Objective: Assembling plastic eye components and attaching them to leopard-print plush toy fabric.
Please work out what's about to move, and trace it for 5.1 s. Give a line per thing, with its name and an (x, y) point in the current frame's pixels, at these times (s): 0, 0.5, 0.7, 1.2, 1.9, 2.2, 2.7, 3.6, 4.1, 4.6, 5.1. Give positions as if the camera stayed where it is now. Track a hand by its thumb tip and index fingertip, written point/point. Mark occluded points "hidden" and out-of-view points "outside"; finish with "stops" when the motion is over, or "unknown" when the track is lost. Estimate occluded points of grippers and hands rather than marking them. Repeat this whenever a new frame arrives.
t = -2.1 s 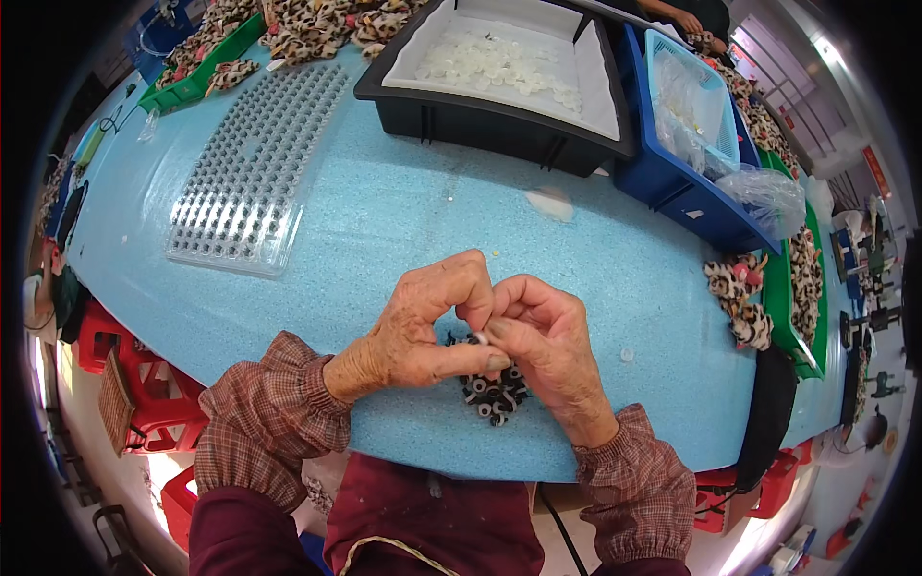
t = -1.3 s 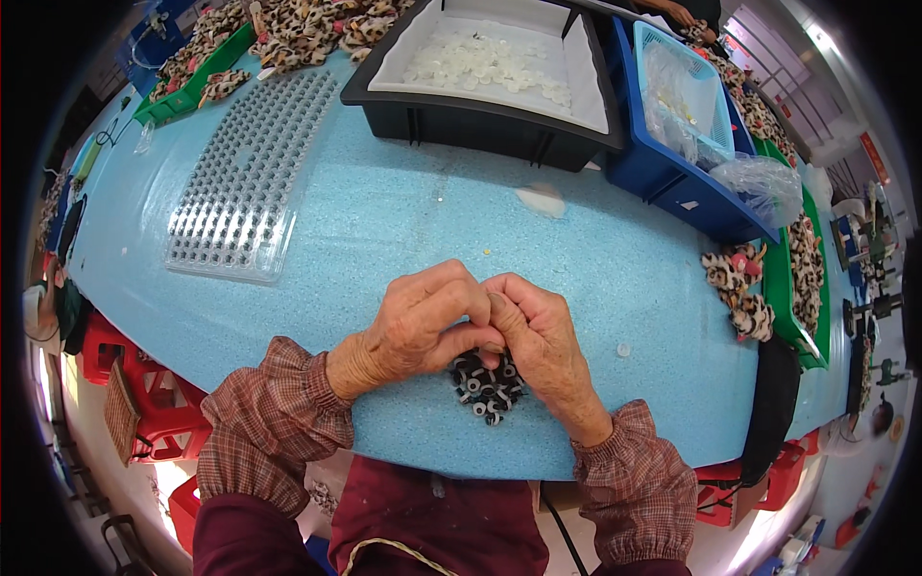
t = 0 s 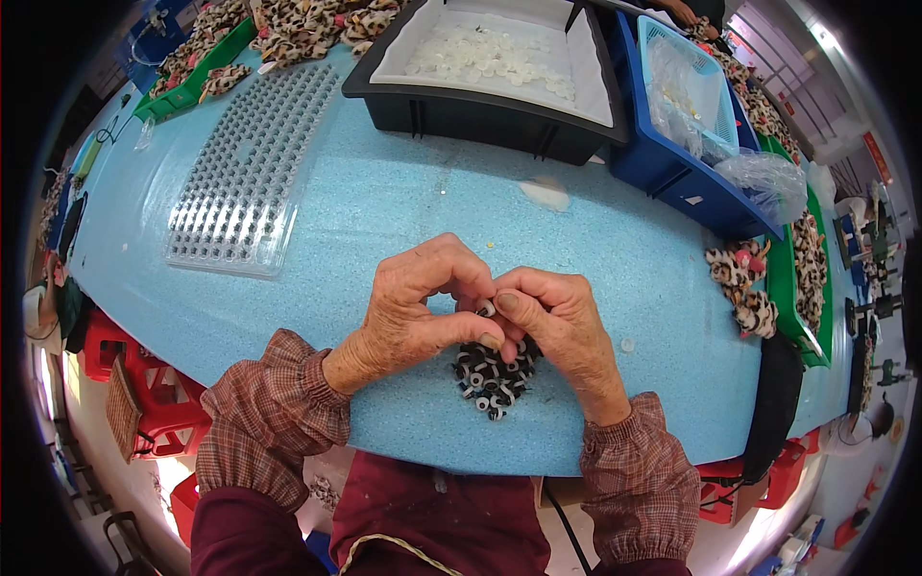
black plastic toy eye: (486, 310) (483, 313) (488, 316) (481, 341) (481, 314) (481, 301) (481, 282) (492, 293) (490, 294) (490, 301) (491, 305)
left hand: (496, 327)/(481, 295) (495, 332)/(478, 300) (496, 344)/(476, 304) (500, 374)/(470, 329) (504, 346)/(472, 315) (502, 334)/(475, 301) (491, 299)/(482, 269) (495, 312)/(489, 276) (493, 311)/(483, 283) (495, 316)/(485, 288) (494, 319)/(484, 288)
right hand: (495, 291)/(483, 304) (495, 298)/(484, 306) (495, 311)/(487, 314) (485, 333)/(482, 332) (484, 297)/(467, 312) (489, 287)/(470, 301) (502, 274)/(481, 284) (504, 276)/(488, 294) stops

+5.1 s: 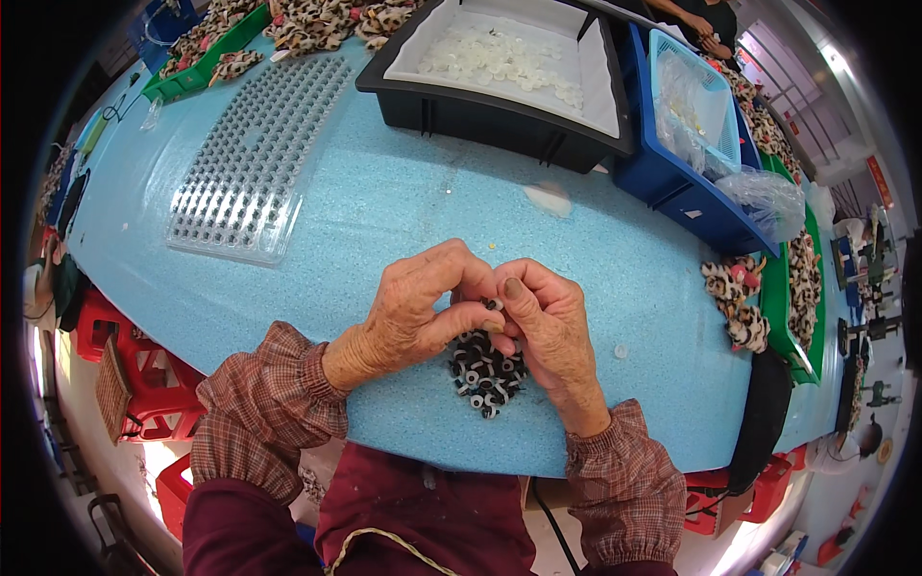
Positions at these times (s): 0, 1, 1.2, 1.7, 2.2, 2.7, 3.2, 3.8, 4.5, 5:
left hand: (495, 318)/(487, 288) (498, 313)/(495, 283) (496, 321)/(486, 289) (496, 318)/(484, 289) (497, 325)/(492, 296) (493, 336)/(478, 308) (496, 302)/(492, 278) (490, 301)/(488, 277) (491, 304)/(488, 278) (499, 326)/(489, 293)
right hand: (509, 273)/(488, 293) (515, 264)/(492, 275) (515, 270)/(491, 281) (514, 279)/(491, 282) (503, 296)/(490, 291) (494, 298)/(480, 303) (511, 273)/(497, 266) (503, 280)/(497, 274) (505, 279)/(490, 275) (504, 289)/(497, 286)

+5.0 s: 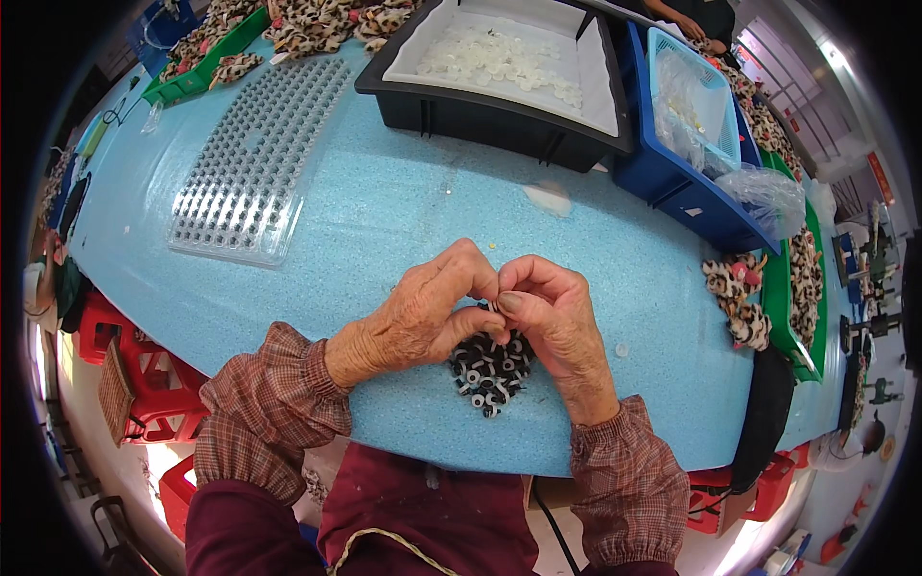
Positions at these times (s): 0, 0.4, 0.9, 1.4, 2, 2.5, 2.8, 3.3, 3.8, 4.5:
black plastic toy eye: (491, 305) (494, 304) (495, 289) (495, 292) (487, 276) (494, 274) (496, 277) (491, 286) (493, 296) (489, 301)
left hand: (499, 325)/(489, 293) (501, 326)/(492, 297) (492, 302)/(493, 274) (492, 304)/(490, 280) (490, 298)/(482, 276) (490, 285)/(480, 278) (485, 274)/(473, 287) (491, 299)/(496, 268) (492, 308)/(488, 285) (495, 315)/(483, 290)

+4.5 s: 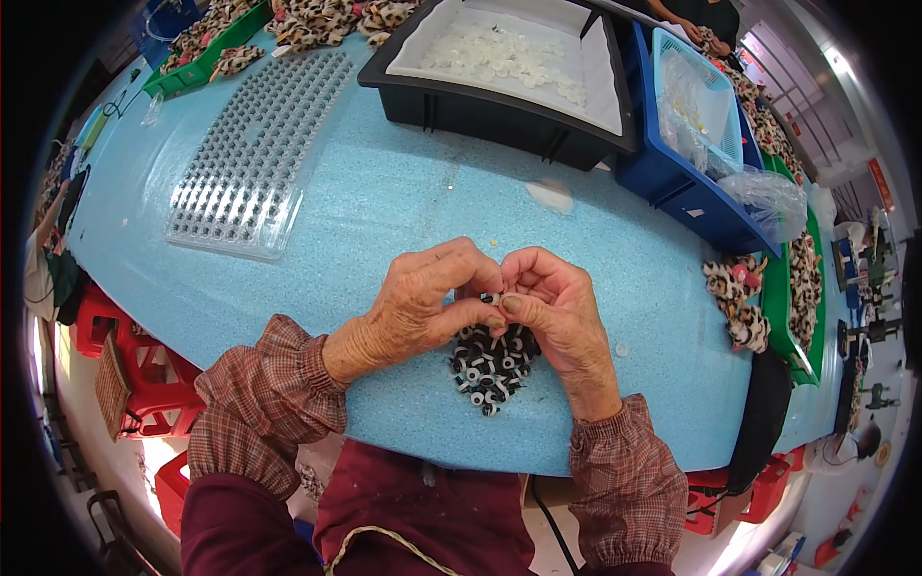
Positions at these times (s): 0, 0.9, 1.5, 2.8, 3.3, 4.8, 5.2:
black plastic toy eye: (490, 298) (499, 281) (499, 280) (521, 268) (522, 262) hidden hidden
left hand: (496, 313)/(485, 287) (479, 275)/(486, 253) (494, 300)/(498, 262) (483, 270)/(488, 260) (473, 261)/(477, 257) (437, 218)/(438, 221) (428, 179)/(433, 174)
right hand: (503, 297)/(498, 276) (507, 279)/(504, 269) (511, 275)/(512, 268) (523, 271)/(526, 251) (529, 264)/(527, 251) (699, 140)/(690, 129) (606, 296)/(596, 287)

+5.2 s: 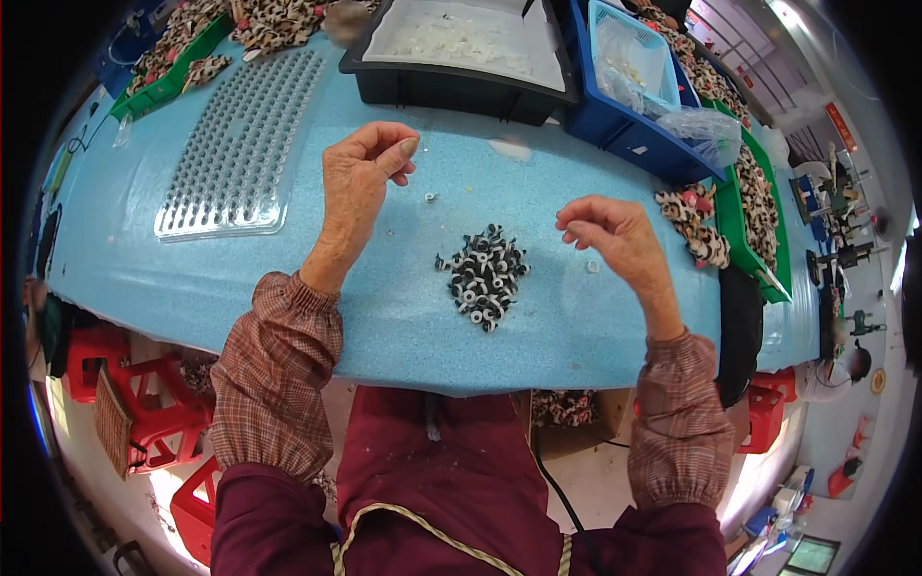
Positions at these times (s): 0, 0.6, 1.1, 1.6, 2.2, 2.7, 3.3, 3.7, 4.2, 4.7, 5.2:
black plastic toy eye: hidden hidden hidden hidden hidden hidden (509, 162) (464, 177) (466, 187) (471, 186) (464, 194)
left hand: (411, 145)/(414, 141) (396, 144)/(399, 145) (391, 170)/(393, 173) (407, 162)/(408, 163) (421, 163)/(419, 163) (416, 163)/(418, 163) (428, 163)/(437, 166) (446, 177)/(453, 182) (447, 180)/(458, 183) (456, 190)/(459, 184) (463, 203)/(452, 193)
right hand: (573, 226)/(563, 220) (707, 225)/(702, 222) (700, 148)/(691, 143) (676, 133)/(675, 130) (691, 130)/(690, 122) (708, 139)/(705, 143) (521, 164)/(517, 152) (474, 180)/(472, 170) (475, 186)/(472, 178) (479, 185)/(473, 176) (476, 186)/(465, 180)

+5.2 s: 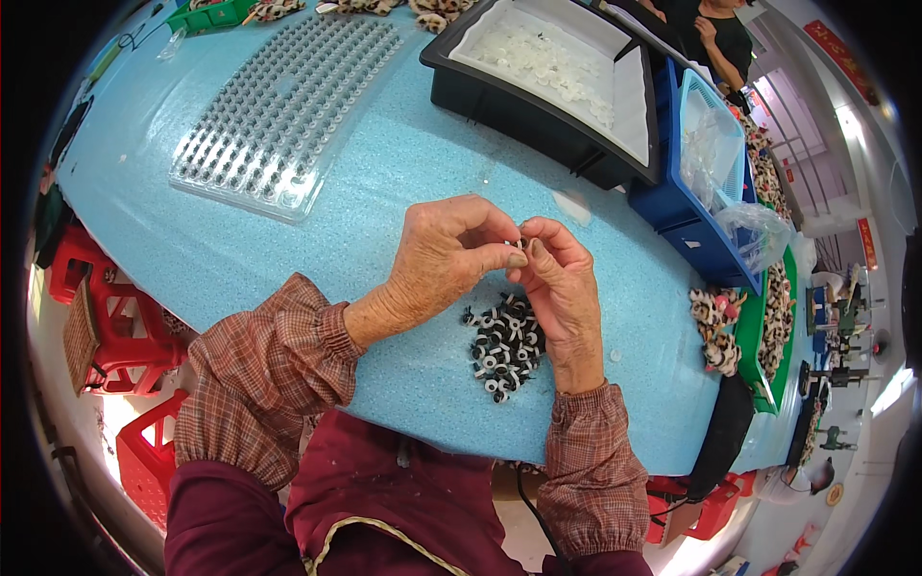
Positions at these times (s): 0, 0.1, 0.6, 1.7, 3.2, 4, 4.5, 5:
black plastic toy eye: (520, 245) (523, 245) (522, 242) (546, 232) hidden hidden hidden hidden
left hand: (517, 256)/(508, 239) (516, 253)/(507, 239) (518, 251)/(506, 236) (477, 244)/(477, 228) (484, 217)/(479, 219) (488, 212)/(473, 213) (671, 332)/(696, 315) (704, 352)/(702, 350)

